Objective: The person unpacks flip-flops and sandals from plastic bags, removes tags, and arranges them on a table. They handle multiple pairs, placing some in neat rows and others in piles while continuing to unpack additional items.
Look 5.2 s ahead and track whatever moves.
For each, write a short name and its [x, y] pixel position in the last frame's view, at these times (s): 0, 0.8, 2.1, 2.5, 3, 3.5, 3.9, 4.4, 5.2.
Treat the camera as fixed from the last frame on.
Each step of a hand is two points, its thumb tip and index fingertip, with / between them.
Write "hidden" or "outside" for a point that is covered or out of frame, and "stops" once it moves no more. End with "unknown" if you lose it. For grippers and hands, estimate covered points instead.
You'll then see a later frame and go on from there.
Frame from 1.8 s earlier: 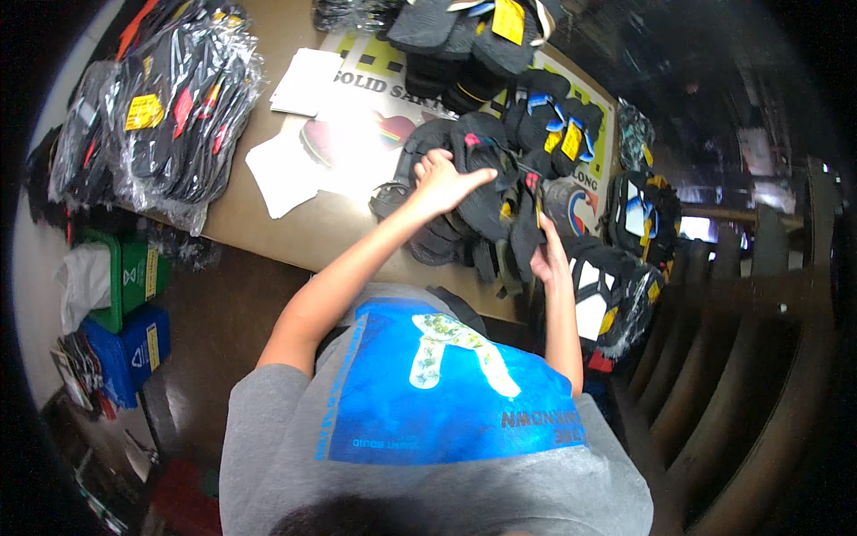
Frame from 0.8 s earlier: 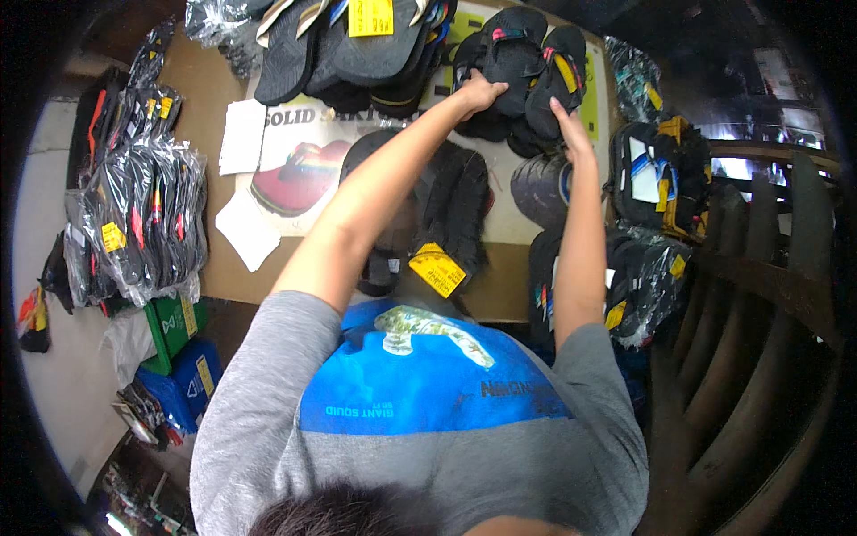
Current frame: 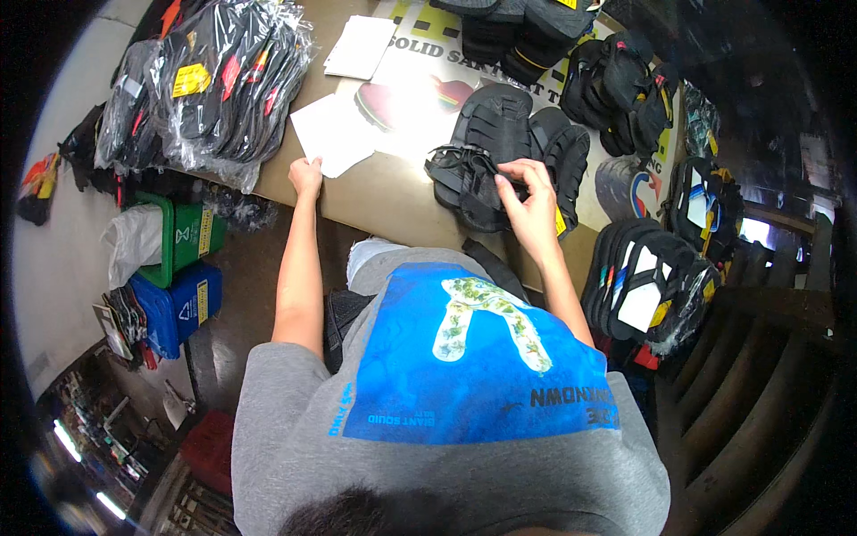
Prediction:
pair of black strapped sandals: [509, 154] [509, 154] [520, 152] [520, 152] [522, 155] [523, 152] [525, 159] [525, 163] [517, 161]
white paper slip: [325, 137] [485, 212] [500, 193] hidden hidden hidden hidden hidden [514, 194]
left hand: [318, 159]/[313, 165] [478, 192]/[495, 194] [500, 174]/[516, 171] [508, 172]/[524, 172] [505, 178]/[522, 177] [511, 173]/[525, 173] [516, 171]/[537, 173] [490, 140]/[488, 145] [490, 145]/[495, 156]
right hand: [501, 182]/[504, 172] [497, 210]/[499, 201] [499, 215]/[509, 195] [500, 183]/[515, 189] [486, 198]/[489, 189] [489, 162]/[495, 148] [490, 176]/[494, 169] [488, 185]/[490, 185] [539, 196]/[563, 174]

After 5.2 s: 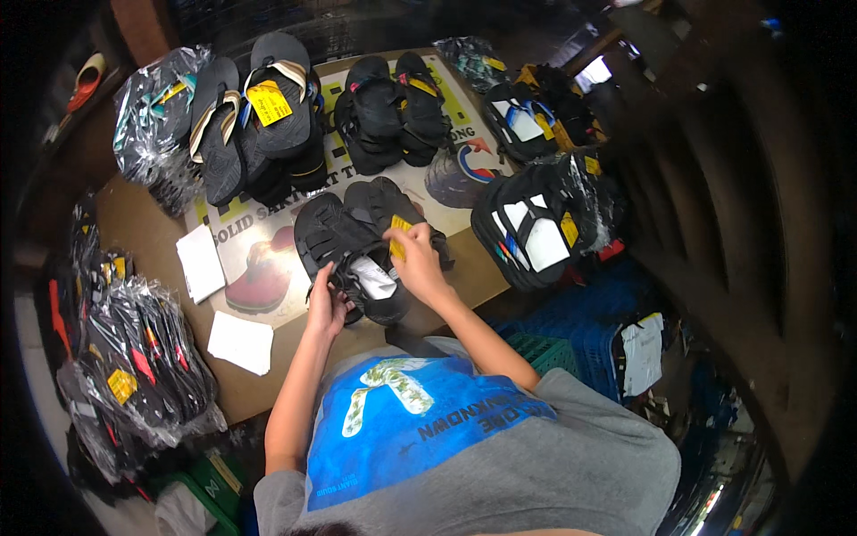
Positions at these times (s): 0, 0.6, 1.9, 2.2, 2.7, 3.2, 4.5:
pair of black strapped sandals: [364, 245] [364, 251] [524, 106] stops
pair of gray strapped sandals: hidden hidden [368, 232] [385, 232] stops
stack of flip-flops topped by a beige-strapped pair: [254, 118] [254, 118] [254, 118] [254, 118] [259, 120] [270, 119] [392, 90]
left hand: [332, 262]/[343, 264] [331, 258]/[347, 261] [360, 278]/[329, 268] [388, 284]/[365, 271] [269, 130]/[245, 140] [298, 117]/[261, 126] [279, 259]/[275, 256]
right hand: [396, 259]/[395, 230] [395, 275]/[401, 254] [469, 167]/[467, 155] [391, 233]/[404, 202] [314, 75]/[320, 90] [344, 70]/[344, 92] [419, 52]/[426, 32]

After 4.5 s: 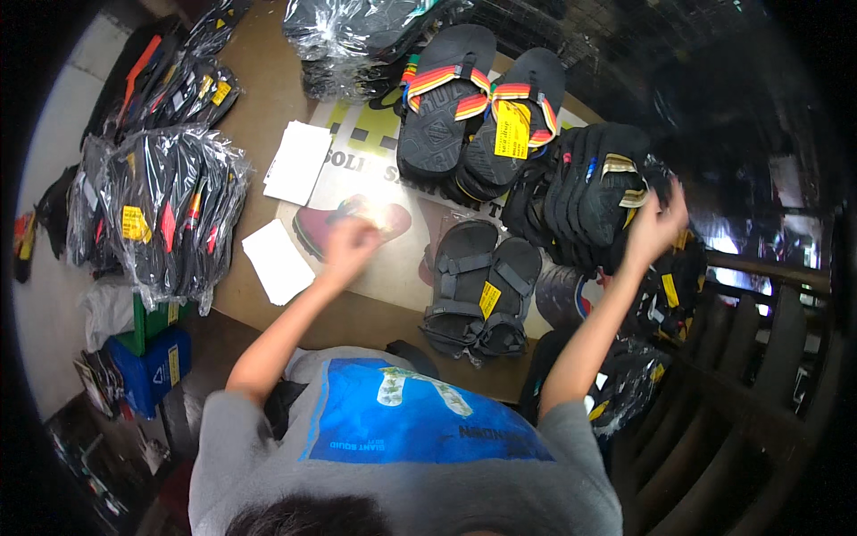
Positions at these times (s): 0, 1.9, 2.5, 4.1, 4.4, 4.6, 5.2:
stack of flip-flops topped by a beige-strapped pair: [600, 194] [613, 206] stops
pair of rainbow-strapped flip-flops: [482, 110] [488, 96] [474, 101] [662, 294] stops
bagged teal-strapped flip-flops: [362, 16] [362, 16] [362, 16] [362, 16] outside [402, 5] [481, 271]
white paper slip: hidden [454, 86] [455, 88] [667, 289] stops
white paper slip: hidden hidden hidden [268, 255] [262, 276] [296, 313] hidden
left hand: [374, 236]/[373, 229] [502, 107]/[484, 86] [277, 259]/[247, 253] [265, 277]/[268, 281] [258, 302]/[262, 290] [286, 335]/[296, 320] [436, 340]/[488, 324]
right hand: [651, 192]/[673, 181] [455, 116]/[458, 113] [500, 94]/[509, 88] [389, 30]/[391, 35] [440, 12]/[432, 13] [457, 36]/[443, 25] [545, 352]/[530, 334]

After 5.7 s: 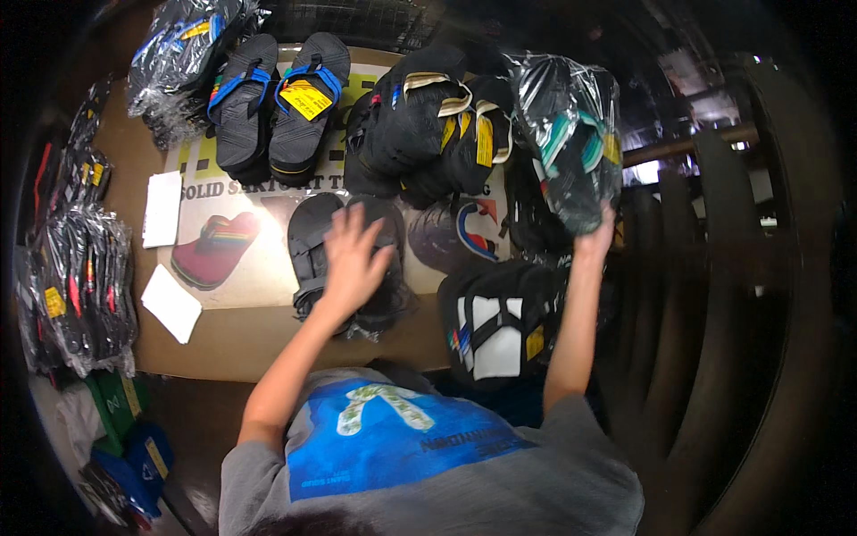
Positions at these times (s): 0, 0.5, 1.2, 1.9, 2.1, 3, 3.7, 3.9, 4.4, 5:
bagged teal-strapped flip-flops: [569, 137] [532, 112] [529, 101] stops
left hand: [383, 254]/[375, 227] [169, 351]/[158, 354] [183, 318]/[172, 328] [179, 322]/[185, 323] [193, 322]/[202, 324] [174, 316]/[178, 308] [176, 301]/[173, 297] [166, 312]/[164, 310] [173, 322]/[155, 324] [176, 319]/[153, 324]
right hand: [603, 199]/[592, 184] [549, 146]/[553, 144] [529, 176]/[544, 159] [239, 317]/[237, 293] [212, 309]/[215, 297] [193, 300]/[198, 288] [216, 292]/[226, 269] [259, 273]/[271, 250] [517, 127]/[523, 121] [483, 123]/[506, 119]

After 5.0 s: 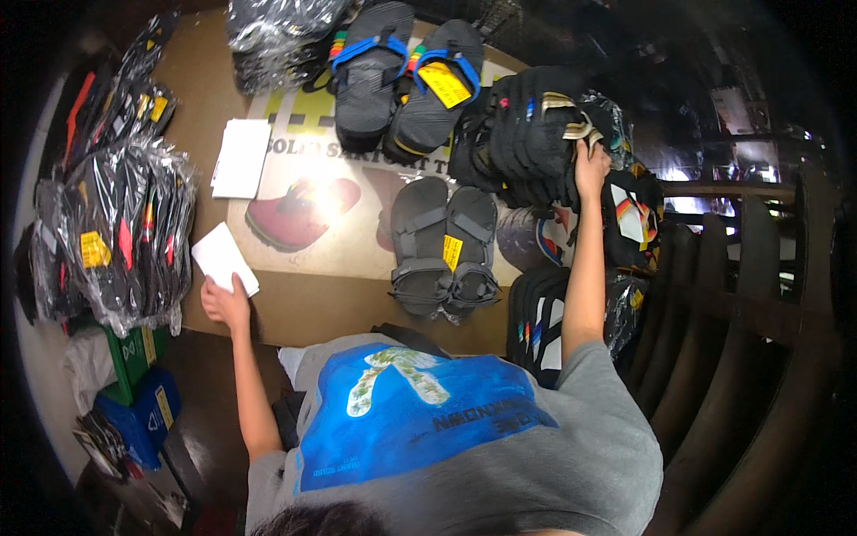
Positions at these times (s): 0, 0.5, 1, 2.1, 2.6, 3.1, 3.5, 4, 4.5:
stack of flip-flops topped by a blue-strapped pair: [406, 80] [406, 80] [406, 80] [421, 60] [371, 171] [327, 258] stops
white paper slip: hidden hidden hidden hidden hidden hidden [228, 268] [213, 246] [376, 124]
left hand: [233, 276]/[205, 278] [313, 250]/[294, 235] [487, 280]/[445, 237] [379, 40]/[391, 59] [287, 225]/[292, 204] [282, 304]/[285, 299] [230, 289]/[211, 293] [190, 271]/[193, 269] [355, 115]/[352, 113]
right hand: [582, 144]/[599, 144] [567, 167]/[580, 155] [420, 124]/[421, 107] [479, 71]/[450, 88] [422, 262]/[415, 234] [417, 212]/[416, 212] [430, 98]/[431, 94] [431, 88]/[435, 85] [378, 130]/[375, 125]

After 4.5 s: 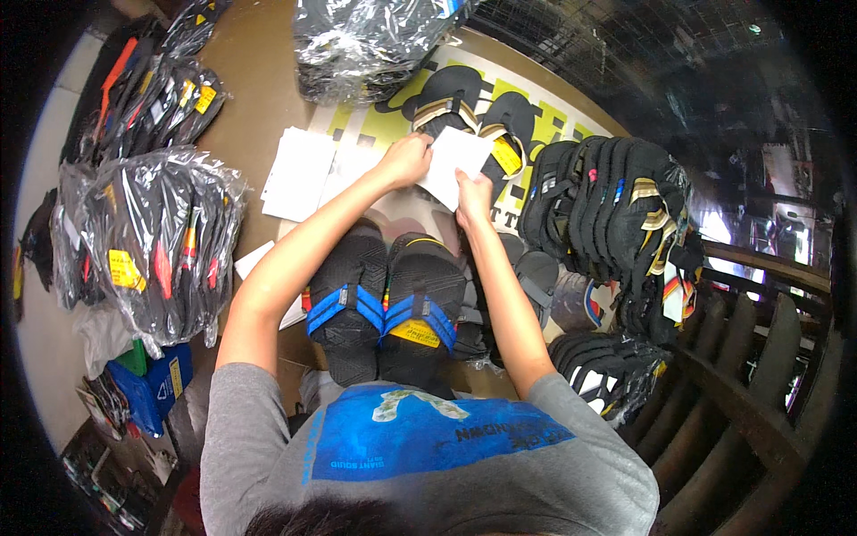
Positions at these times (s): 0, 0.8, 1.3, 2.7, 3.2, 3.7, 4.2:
pair of beige-strapped flip-flops: [471, 123] [472, 137] [467, 121] [681, 296] [674, 299] stops
white paper slip: [454, 166] [442, 124] [437, 114] [679, 297] [682, 309] stops
left hand: [433, 151]/[428, 146] [372, 151]/[371, 130] [294, 239]/[317, 231] [675, 309]/[631, 294] [606, 349]/[599, 334] [277, 295]/[258, 298] [262, 290]/[260, 293]
right hand: [453, 169]/[450, 162] [458, 146]/[467, 154] [479, 120]/[487, 111] [683, 310]/[690, 302] [691, 321]/[702, 316] [561, 331]/[584, 315] [477, 343]/[494, 329]

